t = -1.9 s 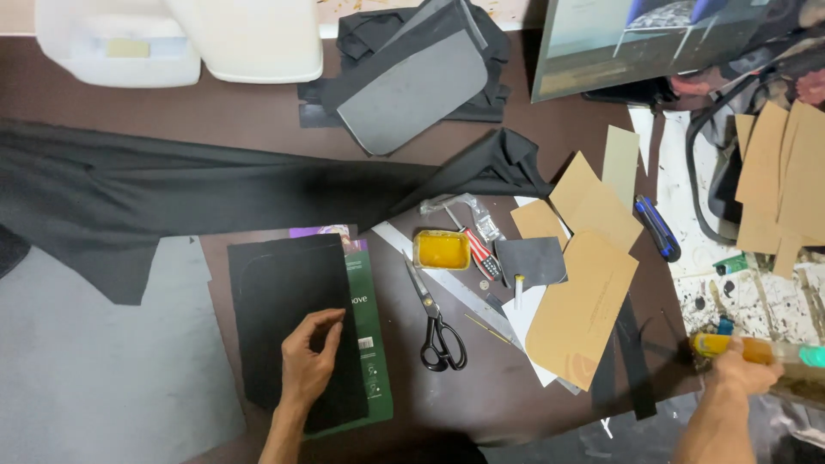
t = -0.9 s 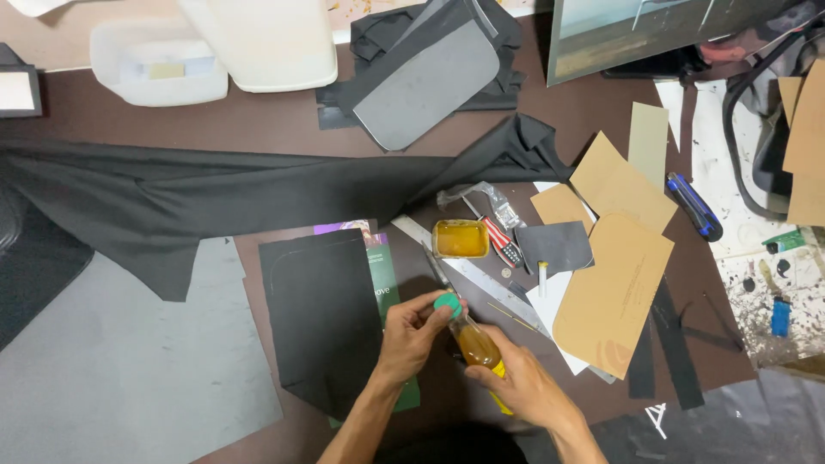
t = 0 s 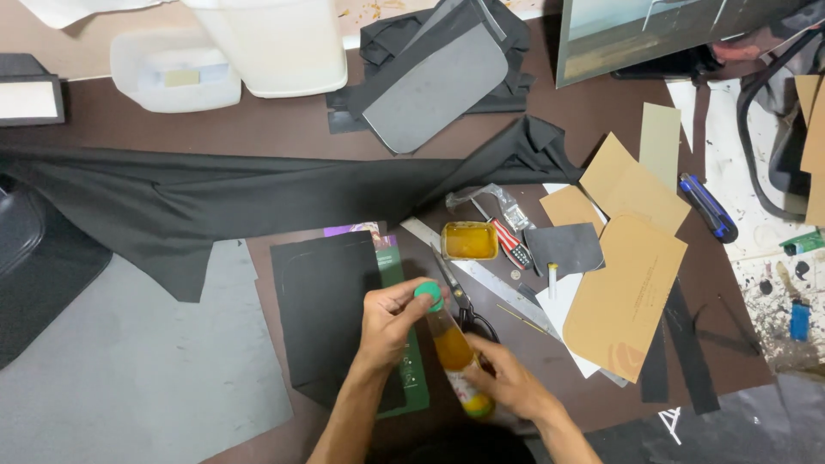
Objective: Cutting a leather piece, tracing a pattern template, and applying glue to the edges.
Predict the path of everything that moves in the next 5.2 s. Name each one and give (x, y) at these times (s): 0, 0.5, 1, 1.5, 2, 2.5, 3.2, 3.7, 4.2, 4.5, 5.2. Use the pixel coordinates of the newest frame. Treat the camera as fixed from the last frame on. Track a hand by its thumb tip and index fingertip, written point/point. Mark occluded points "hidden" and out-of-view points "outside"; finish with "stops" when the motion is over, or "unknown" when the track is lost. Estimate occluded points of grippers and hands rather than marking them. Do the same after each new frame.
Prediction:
glue bottle with yellow label: (455, 353) (468, 312) (468, 309) (508, 259) (501, 257) (502, 257) (503, 256) (520, 276) (529, 278) (530, 278) (506, 283)
green bottle cap: (428, 295) (425, 277) (385, 261) (372, 277) (353, 289) (357, 290) (358, 291) (415, 236) (474, 227) (476, 210) (486, 236)
left hand: (433, 294)/(444, 295) (430, 279)/(432, 273) (391, 268)/(390, 254) (375, 290)/(370, 268) (362, 302)/(360, 286) (365, 301)/(365, 286) (365, 302)/(365, 286) (422, 251)/(416, 229) (469, 234)/(485, 220) (467, 223)/(481, 200) (477, 244)/(487, 224)
right hand: (463, 369)/(445, 353) (460, 343)/(483, 296) (475, 339)/(490, 296) (529, 285)/(535, 250) (521, 285)/(531, 240) (525, 285)/(536, 242) (524, 285)/(539, 242) (521, 302)/(526, 277) (532, 303)/(528, 280) (530, 300)/(527, 276) (506, 308)/(508, 282)

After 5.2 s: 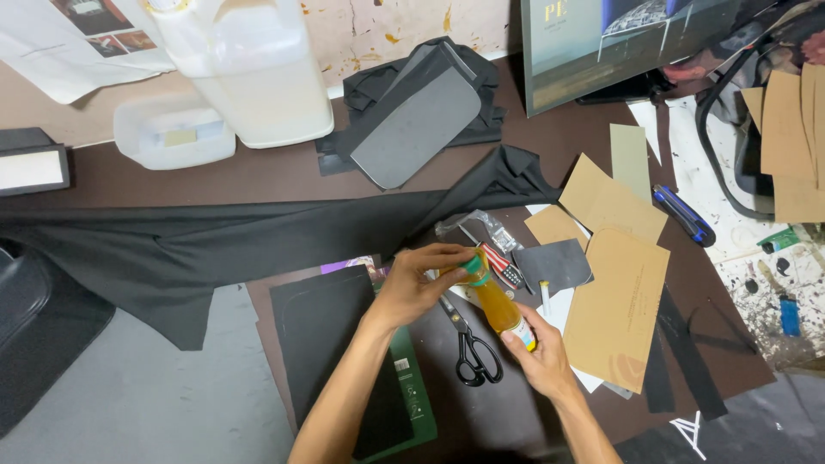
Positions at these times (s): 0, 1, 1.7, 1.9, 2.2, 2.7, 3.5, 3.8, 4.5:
glue bottle with yellow label: (500, 307) (489, 344) (490, 366) (507, 389) (600, 316) (779, 298) stops
green bottle cap: (472, 264) (478, 292) (496, 319) (518, 344) (656, 284) (822, 296) outside outside hidden
small white glue brush: (545, 296) (545, 296) (545, 296) (545, 296) (545, 296) (545, 296) (545, 296) (550, 288) (486, 253)
left hand: (468, 272)/(476, 253) (476, 289)/(479, 271) (493, 310)/(501, 296) (509, 335)/(519, 322) (475, 317)/(472, 268) (326, 344)/(325, 340) (294, 367)/(284, 358) (299, 367)/(290, 357) (301, 367)/(298, 361)
right hand: (504, 332)/(504, 306) (473, 368)/(481, 353) (480, 389)/(458, 353) (498, 415)/(492, 393) (573, 303)/(584, 300) (753, 272)/(781, 288) (610, 305)/(608, 299) (550, 292)/(554, 297) (482, 259)/(488, 251)

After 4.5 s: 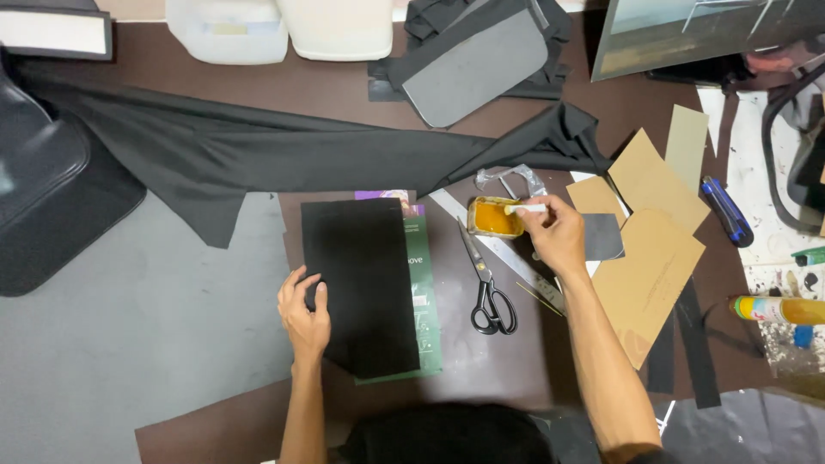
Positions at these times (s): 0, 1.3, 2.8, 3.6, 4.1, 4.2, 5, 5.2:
small white glue brush: (526, 209) (499, 211) (405, 193) (381, 198) (379, 213) (379, 209) (376, 185) (379, 178)
left hand: (322, 285)/(319, 279) (347, 347)/(321, 310) (396, 247)/(372, 202) (403, 250)/(375, 200) stops
right hand: (520, 214)/(527, 207) (508, 205)/(508, 212) (417, 198)/(418, 186) (391, 209)/(391, 203) (388, 225)/(392, 219) (388, 220)/(391, 213) (385, 193)/(387, 189) (393, 186)/(392, 179)

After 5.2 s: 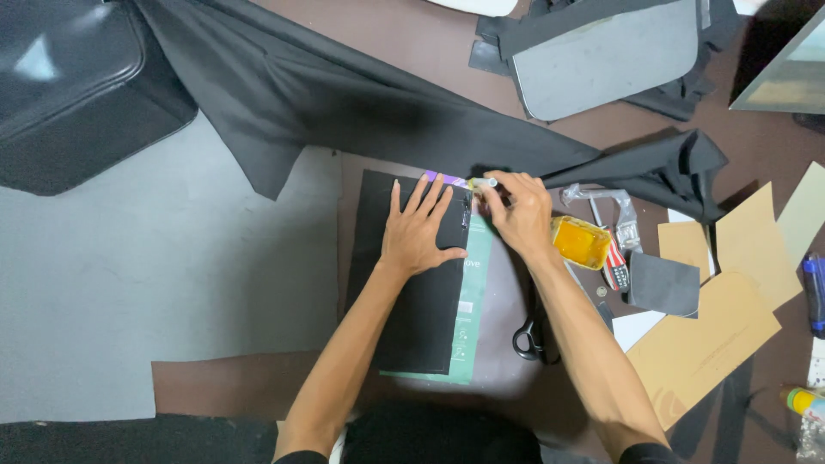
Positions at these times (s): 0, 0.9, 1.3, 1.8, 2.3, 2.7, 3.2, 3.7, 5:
small white glue brush: (482, 183) (492, 178) (475, 200) (492, 227) (579, 233) (611, 263) (491, 239) (477, 239) (470, 236)
small rectangular glue tub: (579, 242) (579, 242) (579, 242) (579, 242) (579, 242) (577, 244) (562, 239) stops
left hand: (468, 256)/(451, 189) (467, 256)/(451, 189) (467, 255)/(451, 188) (468, 257)/(451, 189) (461, 216)/(452, 187) (433, 210)/(455, 197) stops
right hand: (482, 185)/(484, 178) (492, 179)/(495, 173) (473, 201)/(476, 195) (492, 228)/(497, 220) (579, 237)/(585, 228) (611, 268)/(616, 260) (493, 240)/(495, 231) (480, 241)/(482, 232) (469, 239)/(471, 231)

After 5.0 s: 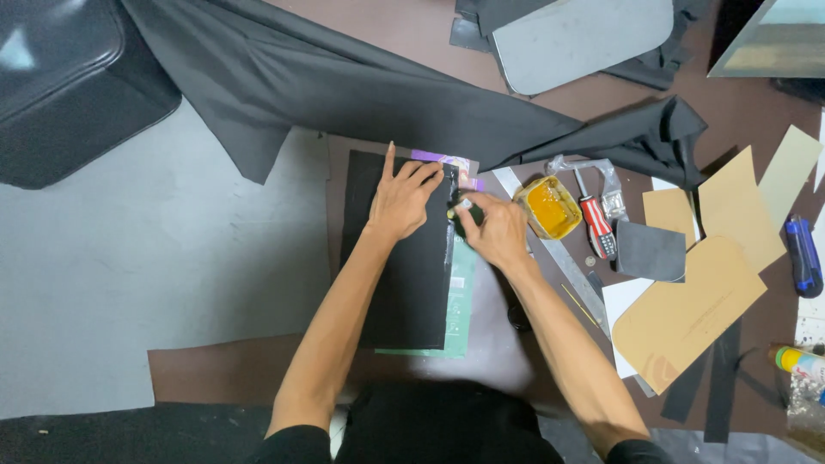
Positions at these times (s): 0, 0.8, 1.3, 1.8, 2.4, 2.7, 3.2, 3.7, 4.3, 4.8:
small white glue brush: (459, 208) (559, 205) (559, 247) (457, 264) (471, 268) (455, 260) (553, 236) (575, 224) (476, 312) (449, 341)
left hand: (420, 192)/(442, 174) (417, 192)/(444, 163) (431, 215)/(436, 201) (435, 252)/(439, 232) (436, 252)/(439, 233) (436, 253)/(438, 233) (435, 253)/(438, 231) (427, 266)/(431, 249) (429, 301)/(432, 282) (429, 304)/(431, 285)
right hand: (458, 210)/(459, 203) (561, 209)/(569, 202) (569, 246)/(571, 239) (460, 264)/(461, 257) (476, 271)/(478, 264) (456, 262)/(457, 255) (560, 240)/(563, 233) (585, 227)/(590, 221) (481, 312)/(482, 304) (445, 345)/(448, 338)

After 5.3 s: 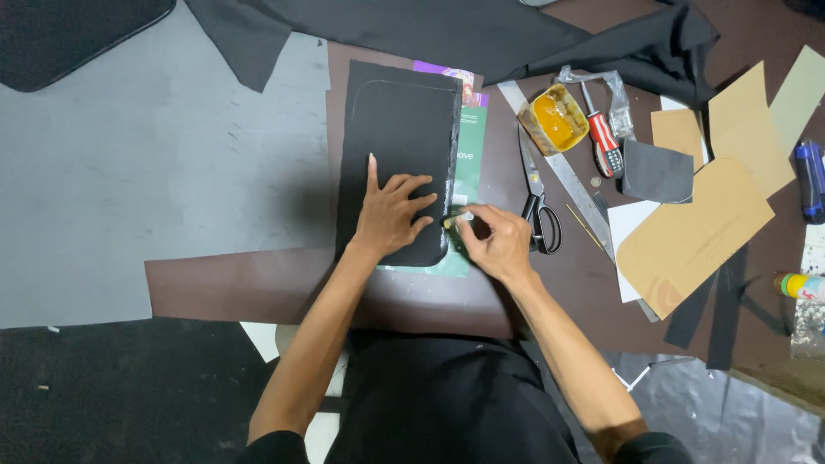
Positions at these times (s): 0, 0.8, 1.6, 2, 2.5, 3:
small white glue brush: (458, 219) (470, 266) (455, 253) (464, 248) (449, 244) (553, 214)
right hand: (460, 221)/(462, 216) (468, 268)/(470, 260) (454, 257)/(456, 250) (467, 249)/(469, 242) (448, 246)/(450, 239) (555, 227)/(567, 227)

